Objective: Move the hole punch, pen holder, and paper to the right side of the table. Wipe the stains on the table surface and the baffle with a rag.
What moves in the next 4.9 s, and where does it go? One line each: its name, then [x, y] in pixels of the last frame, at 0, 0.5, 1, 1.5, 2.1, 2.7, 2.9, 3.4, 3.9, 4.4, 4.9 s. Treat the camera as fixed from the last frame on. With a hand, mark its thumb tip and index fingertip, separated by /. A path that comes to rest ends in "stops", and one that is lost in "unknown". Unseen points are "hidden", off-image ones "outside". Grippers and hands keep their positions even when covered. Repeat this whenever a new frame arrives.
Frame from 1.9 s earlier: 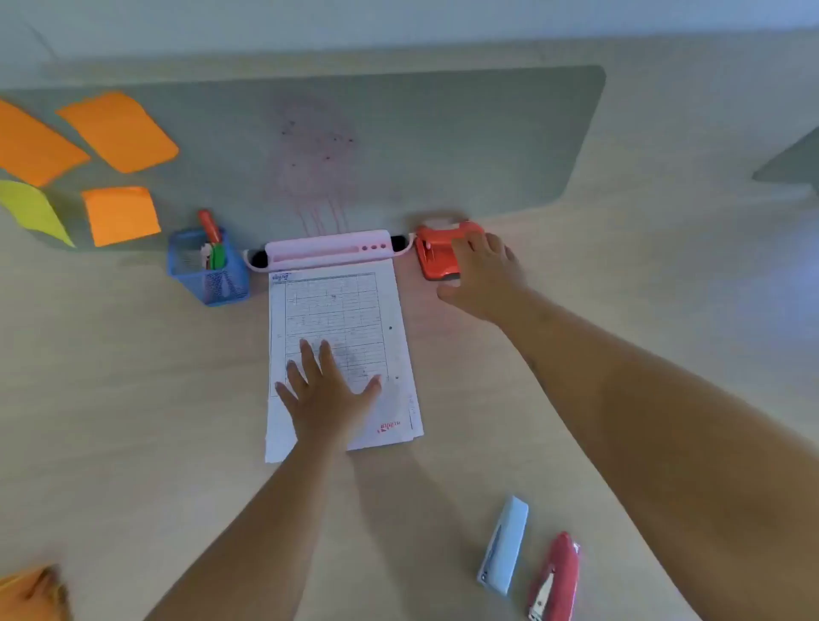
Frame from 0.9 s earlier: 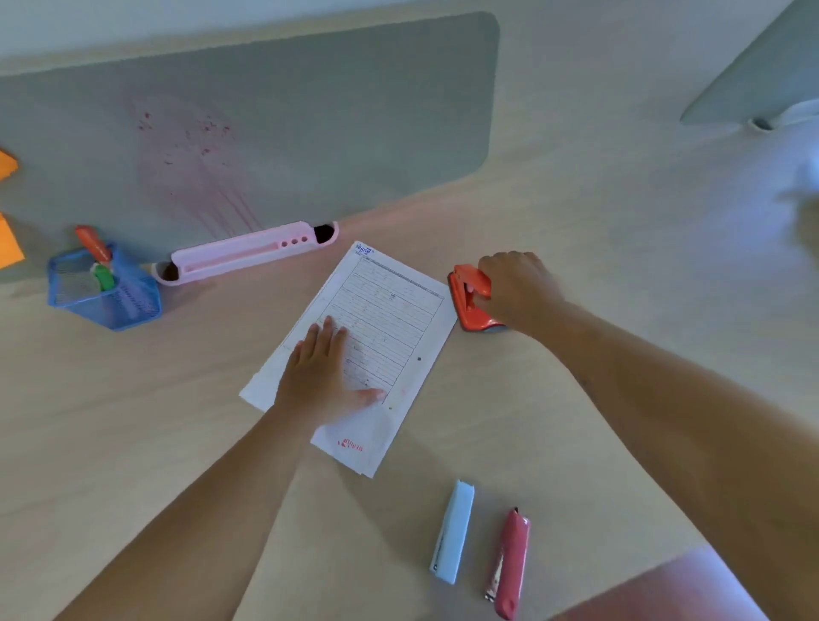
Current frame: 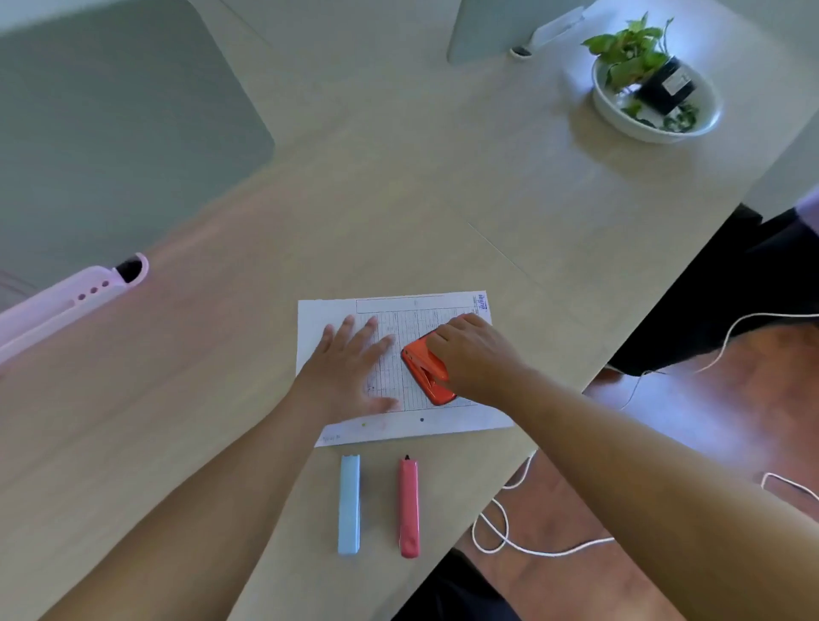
white printed paper sheets: [397, 368] [403, 374] [392, 350] stops
red hole punch: [433, 368] [450, 386] [450, 386] [450, 386] [450, 386] [450, 386] [450, 386] [450, 386] [450, 386] [450, 386] hidden
blue mesh pen holder: outside outside outside outside outside [227, 335] [318, 324] [388, 323] stops
left hand: [400, 402]/[390, 331] [372, 401]/[357, 329] [121, 466]/[64, 407] outside outside [170, 380]/[179, 373] [282, 356]/[281, 356] [366, 348]/[366, 342] [246, 426]/[224, 391] outside outside
right hand: [439, 365]/[444, 360] [416, 411]/[412, 338] [209, 425]/[175, 391] outside outside [235, 358]/[234, 356] [332, 344]/[332, 340] [408, 339]/[412, 338] [328, 409]/[344, 407] [113, 592]/[117, 543] outside

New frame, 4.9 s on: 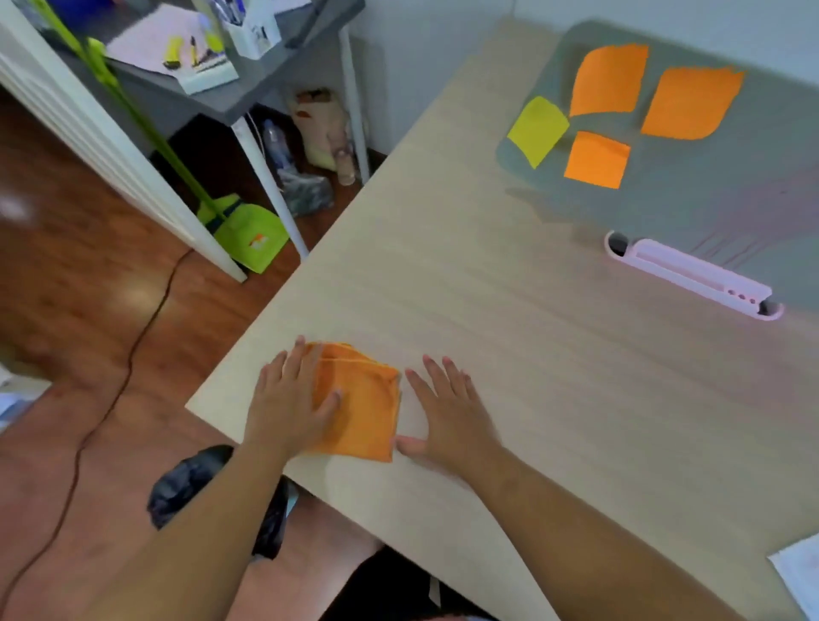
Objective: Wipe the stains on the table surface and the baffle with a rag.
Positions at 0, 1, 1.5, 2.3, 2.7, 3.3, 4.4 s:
orange rag: [351, 402] [353, 376] [532, 347] outside outside outside outside
left hand: [338, 388]/[317, 350] [302, 382]/[287, 346] [441, 334]/[437, 300] outside outside outside/[815, 103] outside/[815, 103]
right hand: [392, 437]/[411, 364] [367, 398]/[350, 374] [555, 390]/[531, 339] outside outside outside outside

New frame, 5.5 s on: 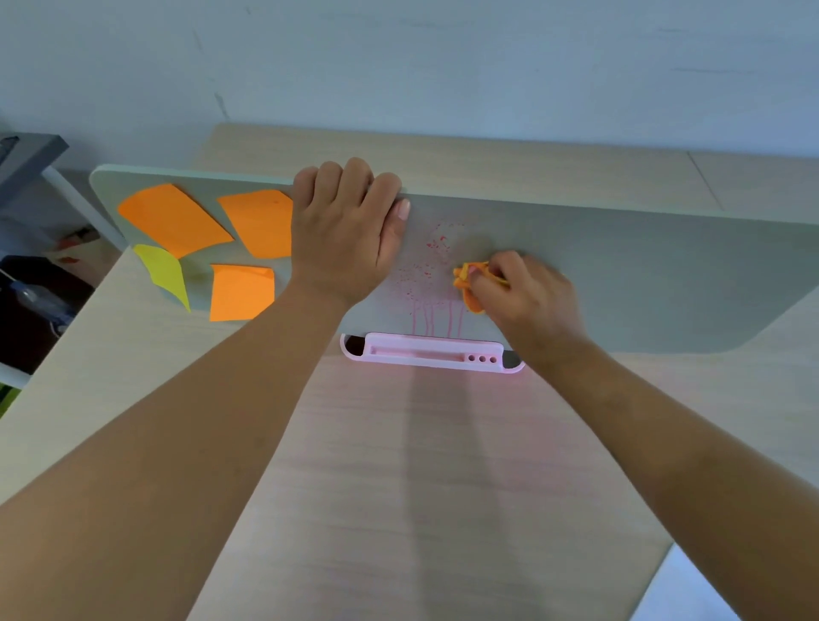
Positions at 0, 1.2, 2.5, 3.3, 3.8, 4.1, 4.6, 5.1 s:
orange rag: [472, 284] [461, 306] [456, 342] [456, 360] [371, 345] [447, 365] [425, 401] [463, 368]
left hand: [390, 191]/[373, 194] [392, 192]/[375, 195] [394, 191]/[375, 194] [395, 192]/[375, 196] [400, 185]/[378, 186] [396, 193]/[375, 196] [396, 193]/[377, 192] [360, 185]/[344, 194]
right hand: [503, 271]/[489, 277] [474, 312]/[473, 302] [473, 354]/[462, 344] [477, 404]/[463, 364] [376, 375]/[373, 354] [463, 409]/[448, 372] [412, 450]/[417, 413] [481, 395]/[468, 367]

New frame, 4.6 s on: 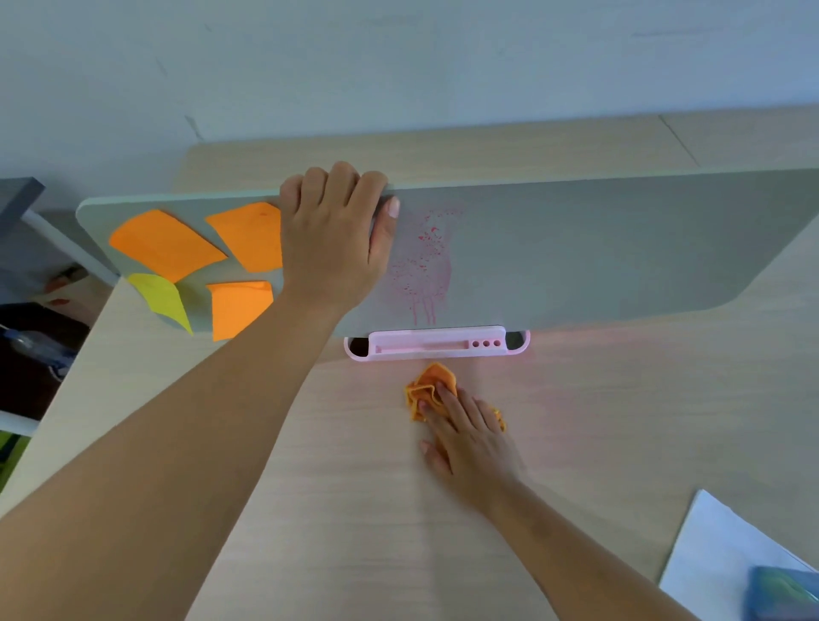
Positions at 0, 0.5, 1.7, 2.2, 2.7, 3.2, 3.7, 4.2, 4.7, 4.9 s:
orange rag: [435, 392] [468, 354] [470, 251] [465, 271] [468, 296] [450, 311] [423, 333] [389, 338] [399, 337] [377, 337]
left hand: [381, 190]/[363, 191] [346, 186]/[330, 198] stops
right hand: [428, 442]/[428, 405] [489, 378]/[473, 352] [485, 241]/[486, 251] [474, 260]/[473, 266] [478, 305]/[463, 293] [464, 338]/[461, 324] [441, 353]/[433, 344] [409, 360]/[396, 342] [411, 350]/[404, 344] [393, 363]/[379, 346]

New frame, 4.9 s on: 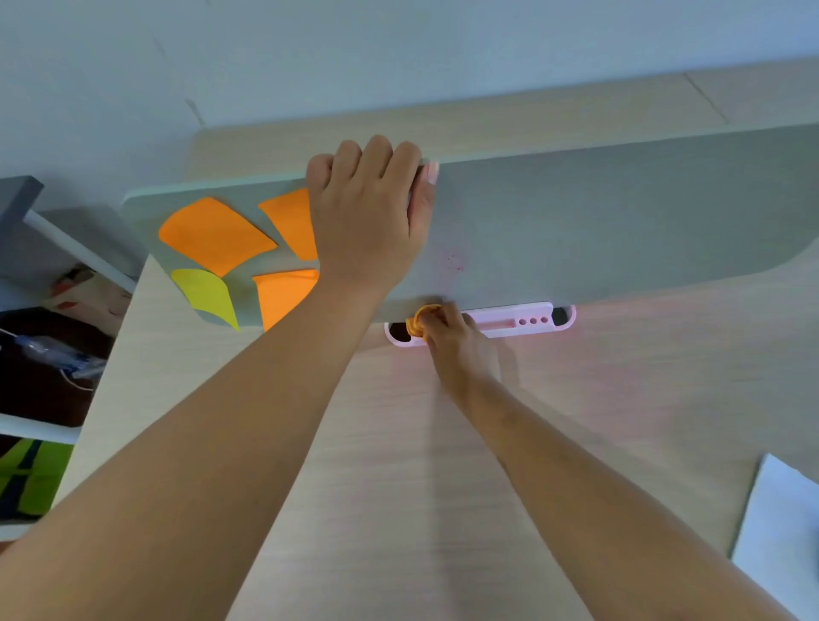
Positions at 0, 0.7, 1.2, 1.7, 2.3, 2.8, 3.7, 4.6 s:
orange rag: [421, 320] [478, 398] [458, 316] [485, 249] [481, 259] [485, 280] [474, 240] [409, 321]
left hand: [412, 156]/[392, 176] [374, 163]/[350, 159] [365, 159]/[342, 181] [366, 158]/[346, 181] [366, 152]/[345, 180] stops
right hand: [439, 346]/[424, 330] [477, 448]/[479, 405] [474, 338]/[461, 317] [487, 241]/[491, 248] [470, 266]/[467, 264] [481, 292]/[479, 282] [448, 257]/[462, 258] [438, 369]/[415, 337]

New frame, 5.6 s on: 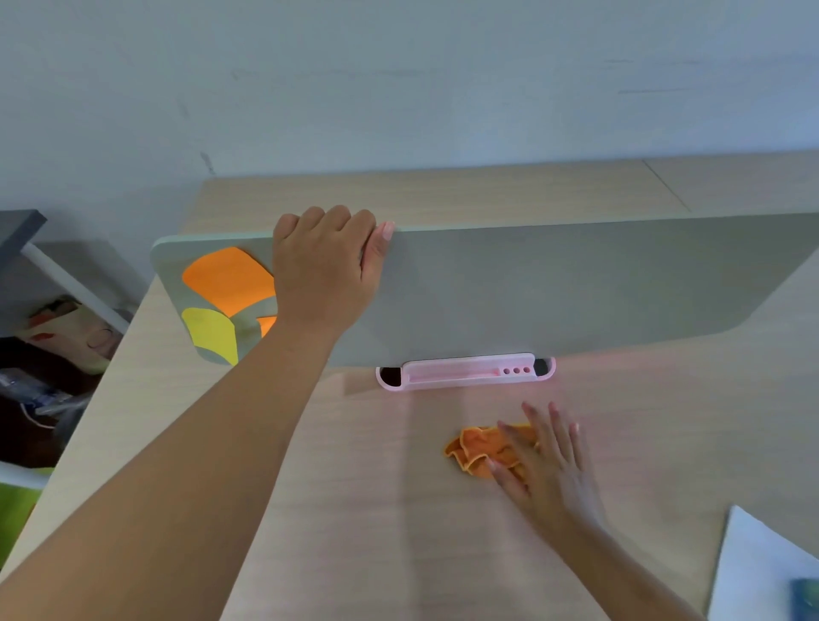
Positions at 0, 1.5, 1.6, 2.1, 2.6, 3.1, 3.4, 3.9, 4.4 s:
orange rag: [489, 451] [537, 263] [522, 263] [497, 246] [460, 306] [409, 362] [391, 368] [435, 426] [489, 608]
left hand: [379, 216]/[353, 242] [373, 211]/[349, 244] [375, 212]/[350, 242] [375, 217]/[356, 248] [374, 217]/[356, 248] [363, 215]/[343, 244] [363, 217]/[346, 244] [369, 216]/[352, 236] [422, 554]/[413, 513]
right hand: [493, 455]/[501, 427] [541, 268]/[536, 236] [517, 265]/[519, 232] [517, 246]/[486, 218] [479, 298]/[436, 285] [429, 364]/[387, 351] [405, 368]/[366, 351] [436, 456]/[416, 433] outside

